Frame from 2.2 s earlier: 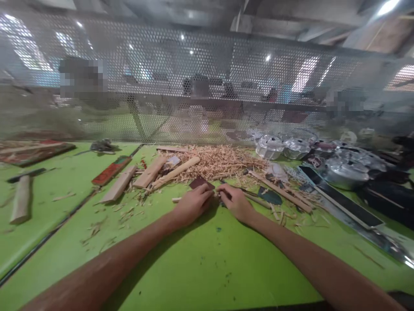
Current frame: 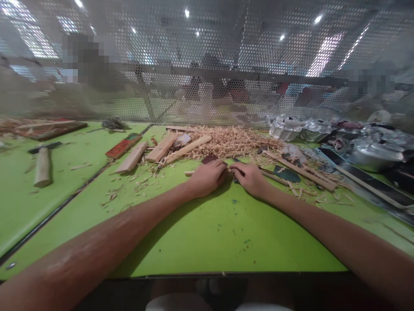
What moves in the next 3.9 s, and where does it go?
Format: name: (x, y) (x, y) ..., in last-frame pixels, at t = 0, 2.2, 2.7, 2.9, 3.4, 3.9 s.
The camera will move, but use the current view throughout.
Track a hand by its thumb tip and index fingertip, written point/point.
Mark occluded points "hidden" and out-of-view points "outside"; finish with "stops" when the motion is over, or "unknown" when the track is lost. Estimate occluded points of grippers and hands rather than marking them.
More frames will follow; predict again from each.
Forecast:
short thin wooden stick: (208, 172) (207, 175) (208, 174) (207, 174) (216, 175) (217, 175)
right hand: (232, 170)/(225, 171) (228, 173)/(223, 177) (228, 173)/(223, 175) (228, 172)/(223, 175) (230, 167)/(223, 164) (231, 162)/(224, 160)

